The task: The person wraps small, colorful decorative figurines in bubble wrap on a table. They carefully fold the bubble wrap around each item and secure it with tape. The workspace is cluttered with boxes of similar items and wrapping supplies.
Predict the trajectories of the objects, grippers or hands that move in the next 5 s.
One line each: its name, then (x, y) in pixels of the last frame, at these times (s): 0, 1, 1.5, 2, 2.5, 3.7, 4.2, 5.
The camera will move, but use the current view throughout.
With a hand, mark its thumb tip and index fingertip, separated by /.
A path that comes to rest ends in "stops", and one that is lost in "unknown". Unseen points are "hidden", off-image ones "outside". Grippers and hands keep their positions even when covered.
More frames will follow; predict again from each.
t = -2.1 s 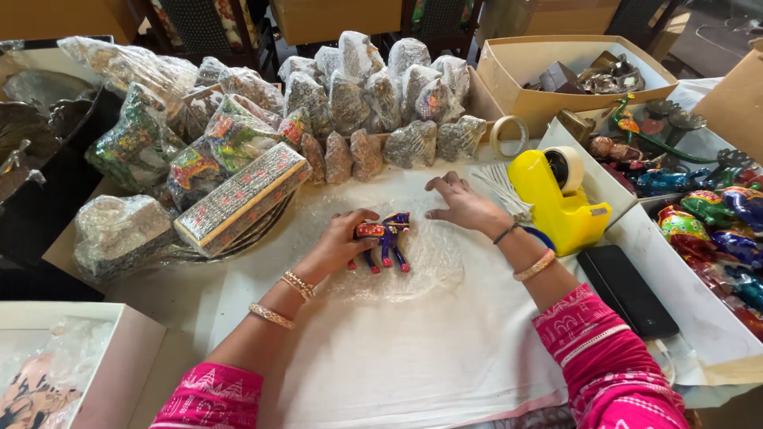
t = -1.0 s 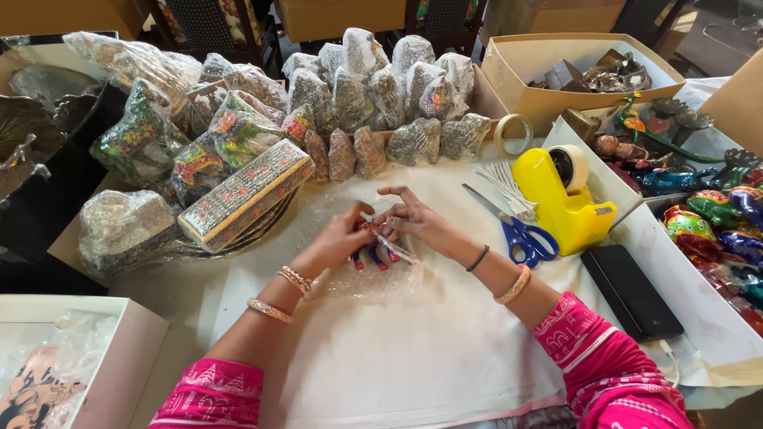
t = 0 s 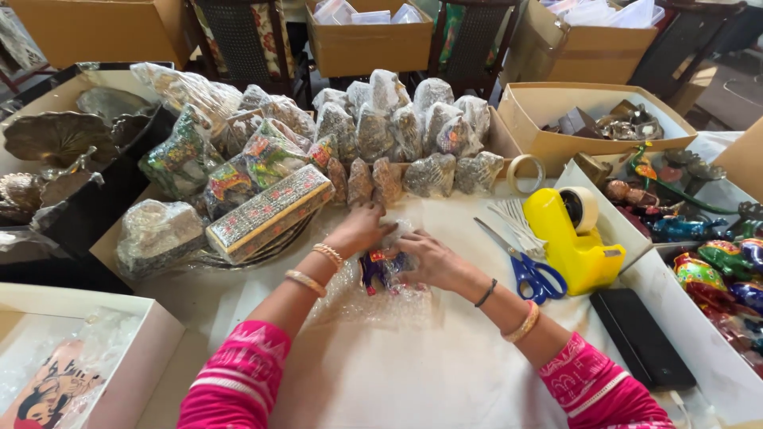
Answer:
small blue painted animal figurine: (381, 267) (383, 265) (386, 272) (399, 277) (398, 275) (400, 272) (400, 272) (404, 278)
clear bubble wrap sheet: (377, 279) (381, 280) (382, 281) (386, 288) (386, 288) (386, 283) (386, 283) (389, 291)
left hand: (394, 225)/(384, 213) (388, 238)/(387, 224) (387, 248)/(389, 242) (398, 275)/(403, 253) (397, 275)/(396, 255) (399, 275)/(399, 245) (397, 275)/(400, 242) (396, 276)/(415, 248)
right hand: (396, 282)/(390, 254) (398, 282)/(390, 254) (401, 279)/(396, 253) (415, 245)/(411, 221) (407, 249)/(403, 243) (423, 246)/(419, 234) (419, 253)/(417, 246) (424, 258)/(422, 248)

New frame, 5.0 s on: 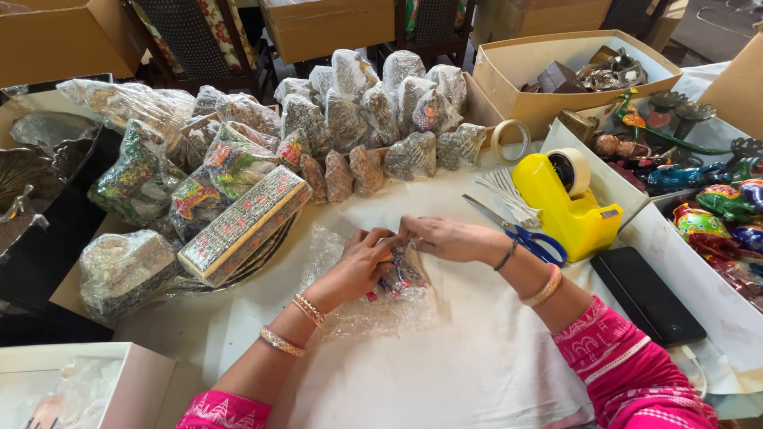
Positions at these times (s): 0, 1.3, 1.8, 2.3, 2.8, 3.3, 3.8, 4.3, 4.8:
left hand: (385, 268)/(401, 237) (387, 268)/(397, 239) (382, 262)/(389, 236) (397, 287)/(393, 251) (394, 272)/(386, 240) stops
right hand: (411, 247)/(408, 236) (448, 310)/(414, 291) (402, 276)/(402, 262) (396, 267)/(395, 251) (421, 270)/(415, 249) (419, 282)/(409, 261) (406, 281)/(399, 261) (404, 265)/(397, 246) (417, 275)/(411, 258)

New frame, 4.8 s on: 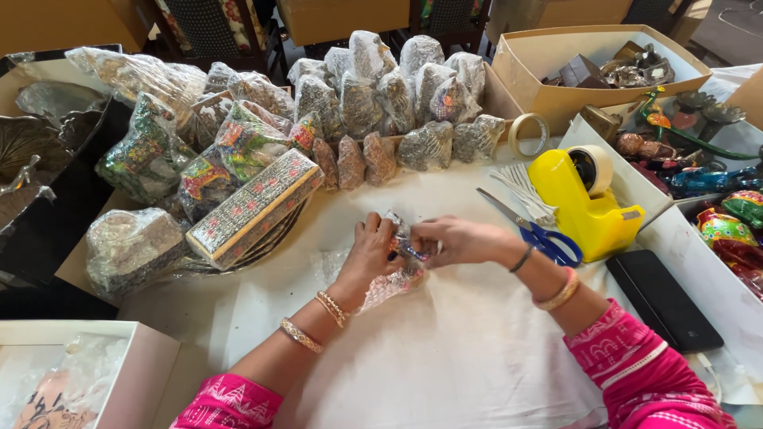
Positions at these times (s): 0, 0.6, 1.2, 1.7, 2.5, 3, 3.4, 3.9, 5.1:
clear bubble wrap sheet: (387, 265) (390, 260) (384, 258) (381, 253) (378, 251) (380, 248) (380, 250) (380, 248) (384, 253)
strip of clear tape: hidden hidden hidden hidden (612, 184) (612, 182) (624, 192) (621, 208) (448, 209)
left hand: (399, 264)/(395, 231) (391, 261)/(400, 233) (385, 263)/(403, 228) (383, 260)/(402, 231) (386, 259)/(401, 226) stops
right hand: (426, 268)/(422, 251) (429, 210)/(427, 209) (426, 255)/(410, 235) (521, 162)/(521, 158) (620, 194)/(623, 191) (621, 186)/(625, 184) (633, 193)/(644, 181) (630, 213)/(636, 207) (449, 213)/(452, 213)

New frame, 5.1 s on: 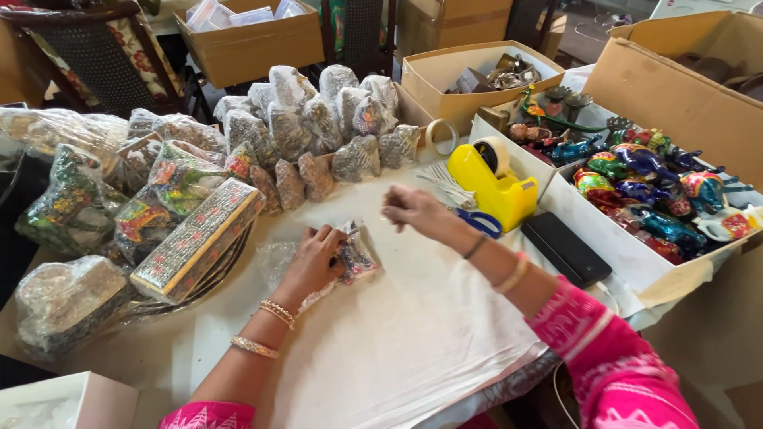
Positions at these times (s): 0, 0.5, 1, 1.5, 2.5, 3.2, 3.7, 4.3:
small blue painted animal figurine: (347, 255) (349, 257) (353, 256) (364, 246) (358, 243) (346, 241) (327, 246) (337, 237)
clear bubble wrap sheet: (334, 260) (337, 261) (339, 261) (362, 247) (359, 241) (343, 241) (329, 246) (337, 236)
strip of clear tape: (383, 207) (343, 227) (354, 226) hidden hidden hidden hidden hidden
left hand: (340, 267)/(344, 237) (342, 269)/(342, 240) (342, 265)/(345, 224) (359, 257)/(355, 245) (353, 246)/(348, 218) (338, 240)/(336, 218) (307, 233)/(301, 228) (316, 238)/(324, 224)
right hand: (384, 210)/(387, 210) (345, 227)/(349, 224) (350, 232)/(352, 218) (371, 226)/(364, 214) (369, 216)/(364, 211) (353, 221)/(347, 218) (348, 220)/(337, 212) (355, 231)/(327, 209)

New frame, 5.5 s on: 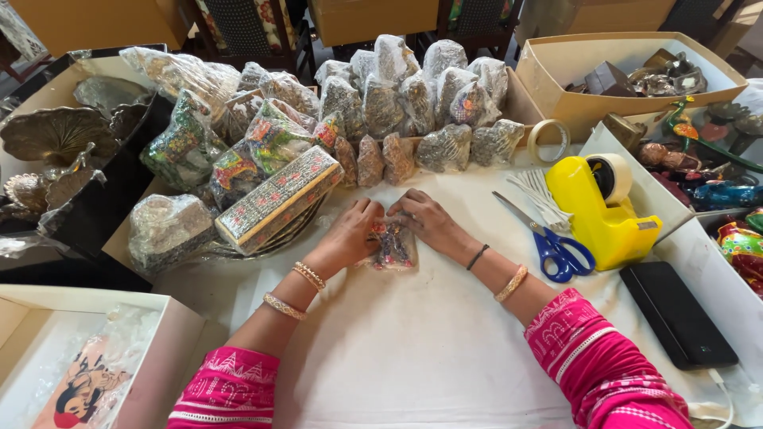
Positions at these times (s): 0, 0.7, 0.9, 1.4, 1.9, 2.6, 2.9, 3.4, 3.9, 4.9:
left hand: (377, 246)/(380, 216) (377, 244)/(402, 219) (378, 244)/(404, 221) (375, 243)/(398, 218) (378, 245)/(392, 209) (380, 245)/(389, 213) (379, 245)/(389, 213) (377, 241)/(393, 211) (377, 241)/(389, 219) (377, 242)/(399, 211)
right hand: (398, 220)/(392, 212) (413, 216)/(406, 206) (421, 195)/(419, 191) (413, 218)/(402, 211) (407, 216)/(404, 210) (411, 215)/(402, 204) (403, 220)/(400, 211) (408, 224)/(408, 218) (404, 219)/(400, 207) (414, 248)/(403, 232)

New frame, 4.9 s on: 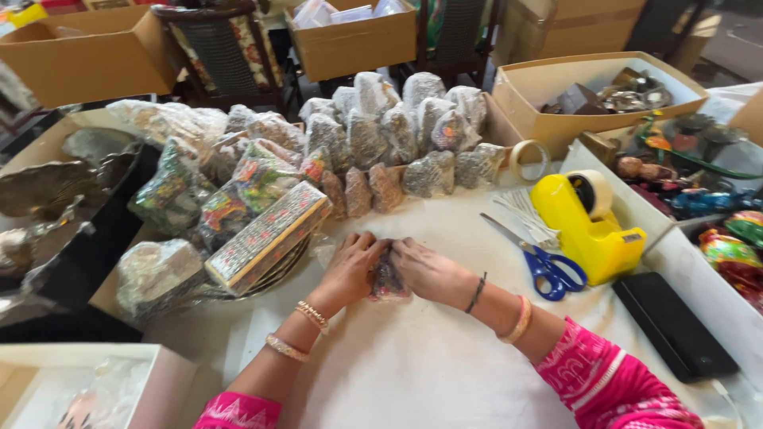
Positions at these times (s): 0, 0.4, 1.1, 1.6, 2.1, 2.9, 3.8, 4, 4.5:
small blue painted animal figurine: (385, 275) (387, 274) (388, 272) (389, 274) (382, 270) (371, 275) (381, 276) (382, 272) (368, 277)
clear bubble wrap sheet: (383, 273) (385, 273) (384, 268) (384, 265) (382, 270) (364, 273) (381, 276) (381, 272) (367, 277)
left hand: (369, 273)/(389, 241) (372, 274)/(381, 256) (370, 275)/(388, 248) (371, 277)/(385, 250) (376, 271)/(375, 243) (322, 248)/(325, 246) (370, 265)/(367, 247) (366, 278)/(354, 241) (356, 265)/(351, 242)
right hand: (406, 276)/(394, 261) (406, 272)/(392, 257) (396, 245)/(393, 240) (393, 244)/(386, 222) (377, 272)/(374, 232) (379, 275)/(368, 256) (385, 271)/(376, 250) (384, 271)/(374, 249) (372, 288)/(366, 252)

